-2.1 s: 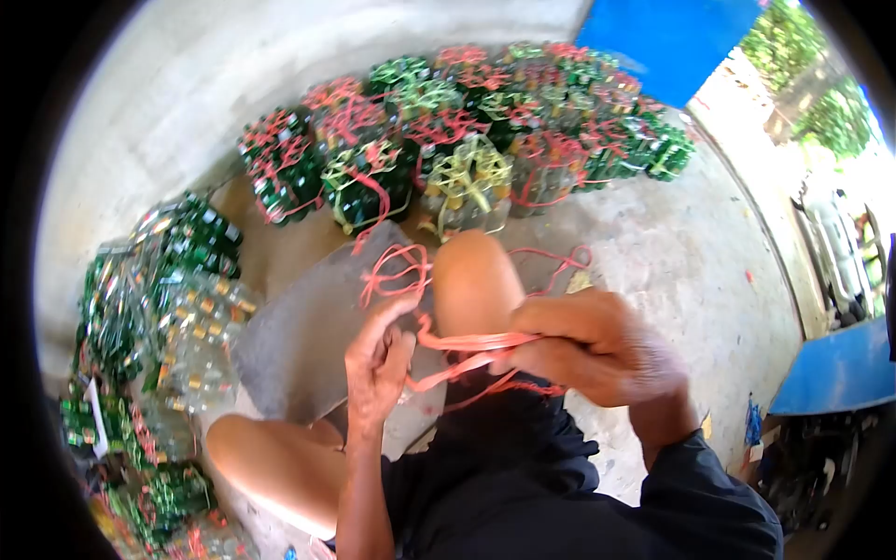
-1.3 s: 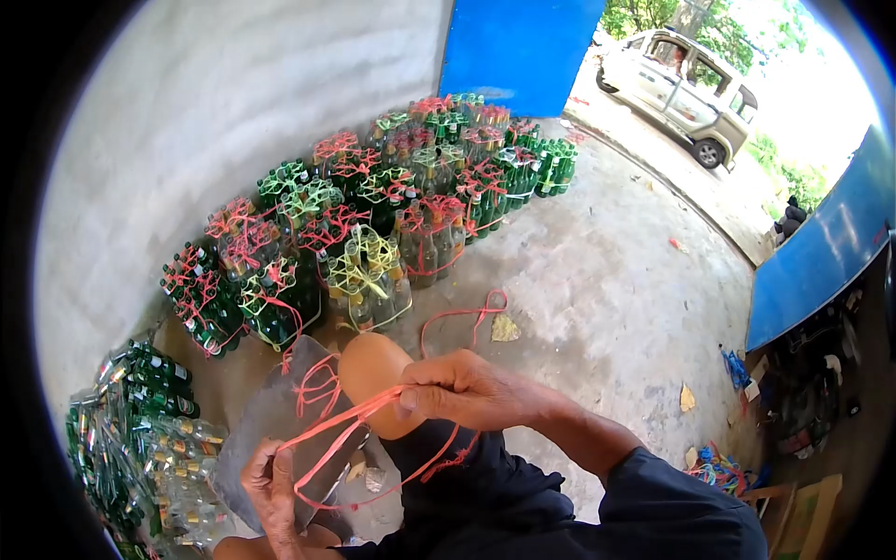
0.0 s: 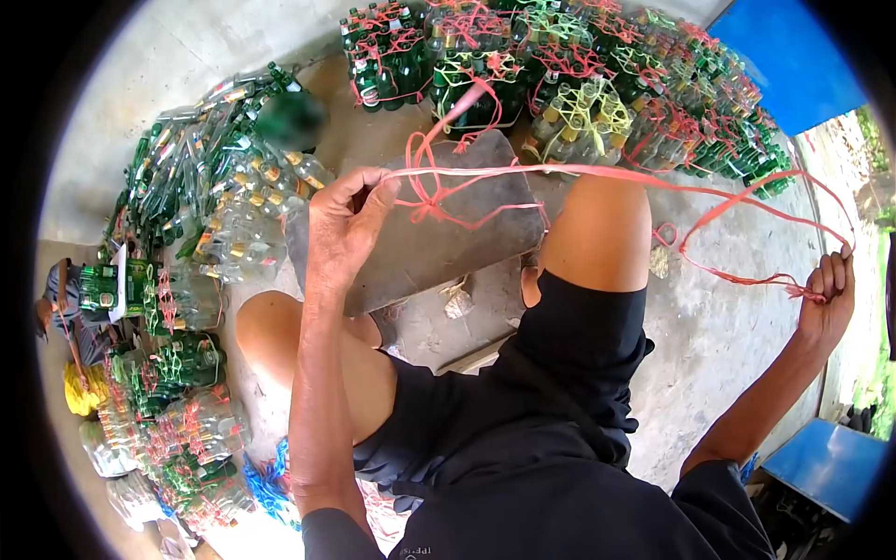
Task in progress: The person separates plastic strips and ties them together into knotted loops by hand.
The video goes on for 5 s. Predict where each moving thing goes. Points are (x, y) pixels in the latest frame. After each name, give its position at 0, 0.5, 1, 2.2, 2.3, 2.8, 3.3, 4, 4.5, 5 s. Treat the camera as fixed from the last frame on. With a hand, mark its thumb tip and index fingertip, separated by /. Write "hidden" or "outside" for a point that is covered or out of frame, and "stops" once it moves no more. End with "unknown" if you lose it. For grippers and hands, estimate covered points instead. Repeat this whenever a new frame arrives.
pink plastic twine strip: (588, 171) (546, 198) (522, 201) (586, 232) (589, 235) (616, 234) (597, 269) (566, 222) (512, 241) (501, 218)
left hand: (394, 183)/(399, 183) (457, 198)/(460, 192) (485, 219)/(491, 212) (464, 224)/(475, 215) (457, 224)/(466, 215) (466, 200)/(474, 192) (492, 199)/(503, 188) (494, 210)/(500, 199) (483, 229)/(499, 212) (473, 253)/(467, 250)
right hand: (848, 256)/(842, 246) (712, 191)/(689, 180) (572, 185)/(561, 200) (716, 242)/(716, 257) (717, 248)/(715, 263) (737, 252)/(731, 266) (699, 296)/(700, 291) (643, 545)/(678, 509) (524, 234)/(519, 209) (519, 219)/(516, 217)

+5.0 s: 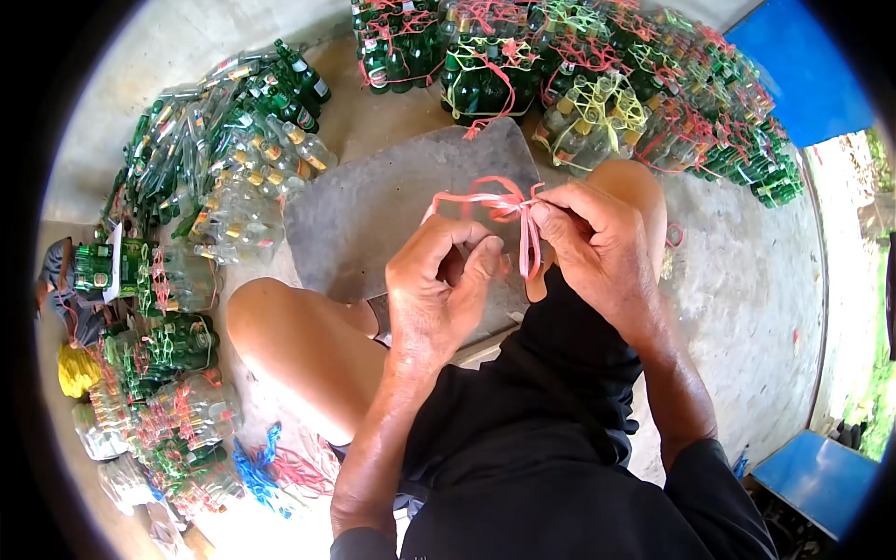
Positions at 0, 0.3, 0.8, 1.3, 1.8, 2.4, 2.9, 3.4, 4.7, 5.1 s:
pink plastic twine strip: (524, 209) (517, 211) (504, 229) (503, 243) (492, 247) (490, 257) (483, 256) (468, 257) (467, 269) (473, 269)
left hand: (491, 245)/(485, 241) (497, 231)/(499, 220) (486, 235)/(497, 230) (495, 256)/(506, 245) (498, 261)/(502, 249) (475, 259)/(485, 258) (459, 260)/(473, 259) (443, 260)/(457, 261) (434, 265)/(455, 262) (429, 268)/(450, 263)
right hand: (543, 211)/(541, 209) (538, 215)/(535, 211) (522, 245)/(520, 240) (525, 225)/(510, 232) (512, 243)/(503, 246) (530, 233)/(521, 238) (595, 196)/(583, 194) (590, 209)/(575, 202) (604, 178)/(600, 191) (550, 228)/(549, 202)

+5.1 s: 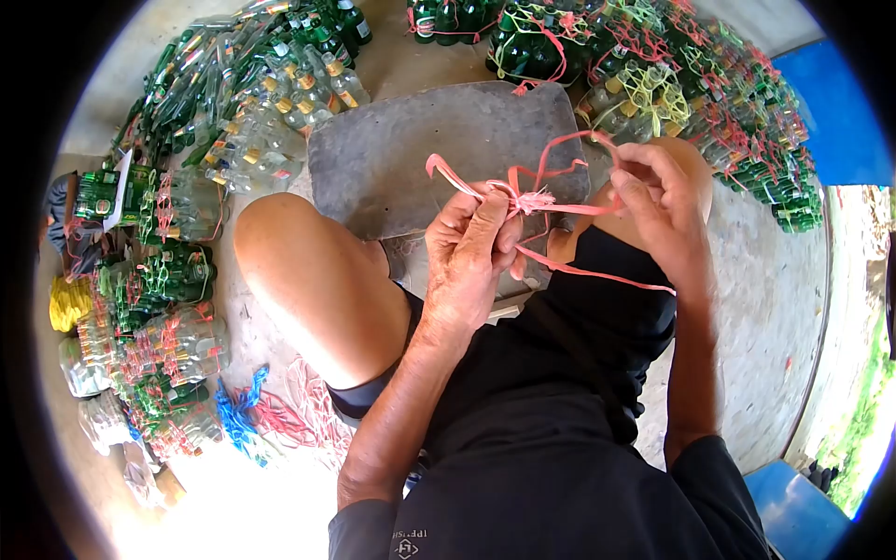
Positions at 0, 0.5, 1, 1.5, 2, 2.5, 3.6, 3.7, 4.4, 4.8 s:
pink plastic twine strip: (535, 203) (533, 209) (540, 213) (549, 211) (546, 208) (545, 206) (545, 211) (547, 212) (543, 224) (546, 229)
left hand: (494, 190)/(515, 191) (514, 198)/(532, 197) (520, 209)/(538, 197) (530, 222)/(543, 205) (521, 217)/(532, 207) (512, 216)/(523, 208) (517, 217)/(527, 211) (517, 217)/(527, 211) (532, 226)/(536, 220) (536, 232)/(533, 222)
right hand: (617, 179)/(617, 155) (551, 227)/(552, 213) (558, 207)/(557, 213) (573, 201)/(564, 211) (582, 195)/(573, 209) (607, 180)/(595, 190) (607, 180)/(605, 167) (610, 192)/(613, 174) (557, 231)/(557, 221) (560, 233)/(561, 222)

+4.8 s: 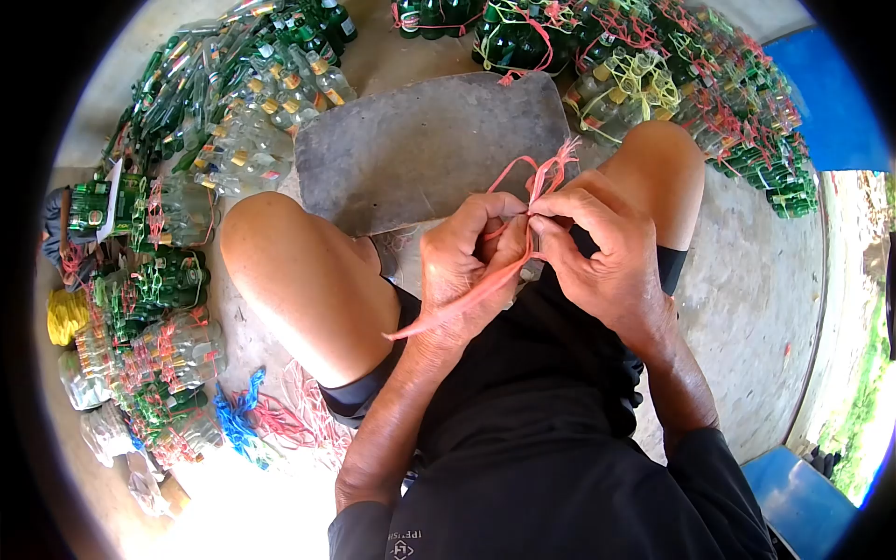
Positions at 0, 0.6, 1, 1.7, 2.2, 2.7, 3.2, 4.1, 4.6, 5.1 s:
pink plastic twine strip: (531, 216) (535, 216) (537, 210) (530, 216) (529, 227) (520, 231) (511, 227) (504, 216) (510, 219) (511, 224)
left hand: (521, 219)/(518, 210) (525, 219)/(522, 209) (509, 204)/(511, 193) (518, 220)/(522, 210) (510, 230)/(514, 227) (498, 231)/(501, 234) (490, 229)/(494, 228) (493, 218)/(496, 216) (499, 224)/(501, 217) (491, 224)/(495, 221)
right hand: (545, 219)/(545, 207) (552, 220)/(560, 215) (561, 209)/(564, 201) (544, 212)/(551, 207) (544, 228)/(546, 217) (537, 229)/(535, 218) (531, 232)/(531, 218) (510, 232)/(517, 215) (524, 223)/(529, 217) (530, 224)/(532, 220)

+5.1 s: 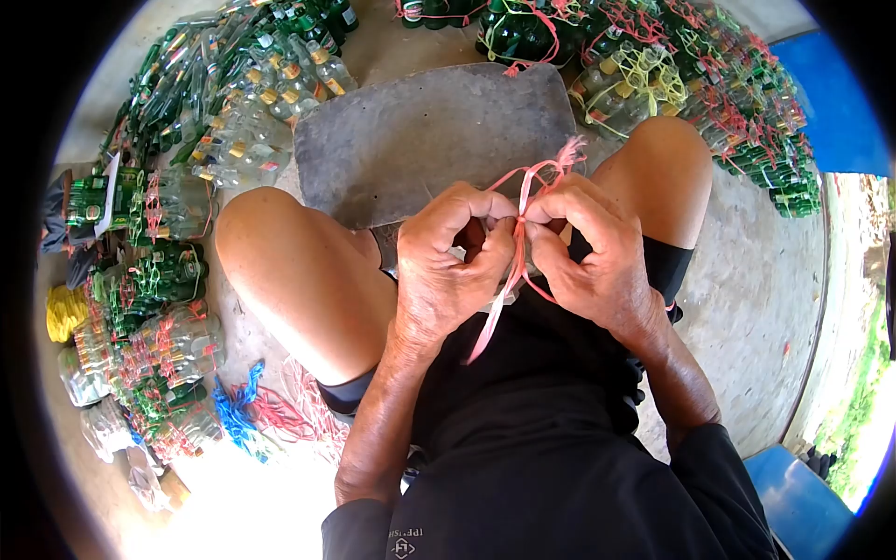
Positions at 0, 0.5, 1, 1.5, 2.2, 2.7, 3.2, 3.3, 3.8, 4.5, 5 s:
pink plastic twine strip: (521, 221) (520, 226) (519, 216) (519, 227) (498, 223) (503, 226) (506, 227) (506, 228) (510, 226) (501, 226) (508, 224)
right hand: (541, 222)/(544, 218) (542, 226)/(541, 222) (534, 222)/(541, 216) (536, 231)/(540, 220) (525, 237)/(525, 222) (521, 233)/(523, 222) (525, 232)/(528, 223) (527, 231)/(530, 223) (529, 231)/(532, 223) (525, 244)/(527, 234) (537, 228)/(543, 219)

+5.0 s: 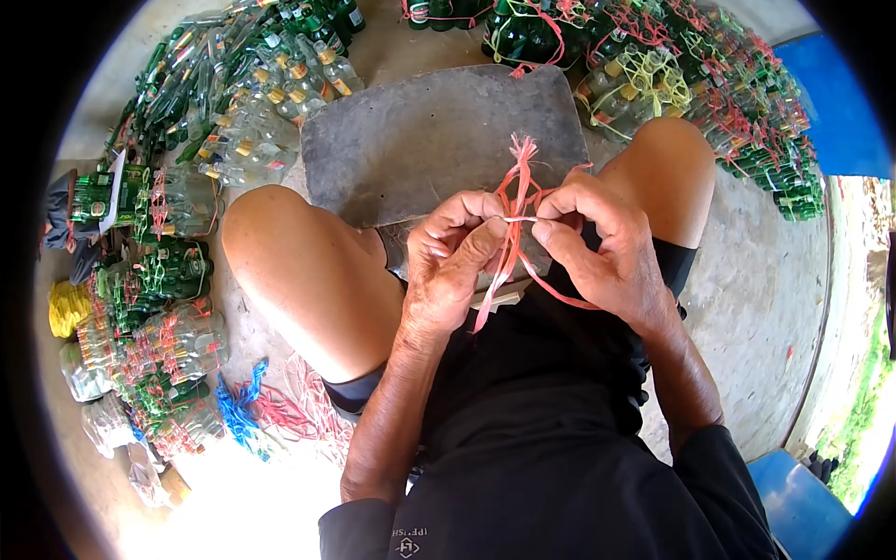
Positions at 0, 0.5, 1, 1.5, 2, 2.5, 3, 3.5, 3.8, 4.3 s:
pink plastic twine strip: (515, 221) (523, 218) (534, 228) (528, 227) (531, 226) (512, 208) (558, 150) (649, 146) (672, 150) (691, 125)
left hand: (503, 217)/(507, 216) (506, 219)/(509, 215) (518, 228)/(521, 227) (512, 229)/(509, 226) (509, 227)/(509, 222) (485, 198)/(493, 197) (444, 143)/(451, 142) (442, 152)/(449, 144) (449, 159)/(459, 168) (443, 154)/(449, 180)
right hand: (543, 226)/(549, 216) (524, 246)/(542, 237) (547, 193)/(540, 203) (574, 176)/(564, 185) (575, 175)/(564, 179) (554, 169)/(526, 174) (683, 179)/(664, 203) (844, 173)/(828, 183) (859, 173)/(844, 179) unknown

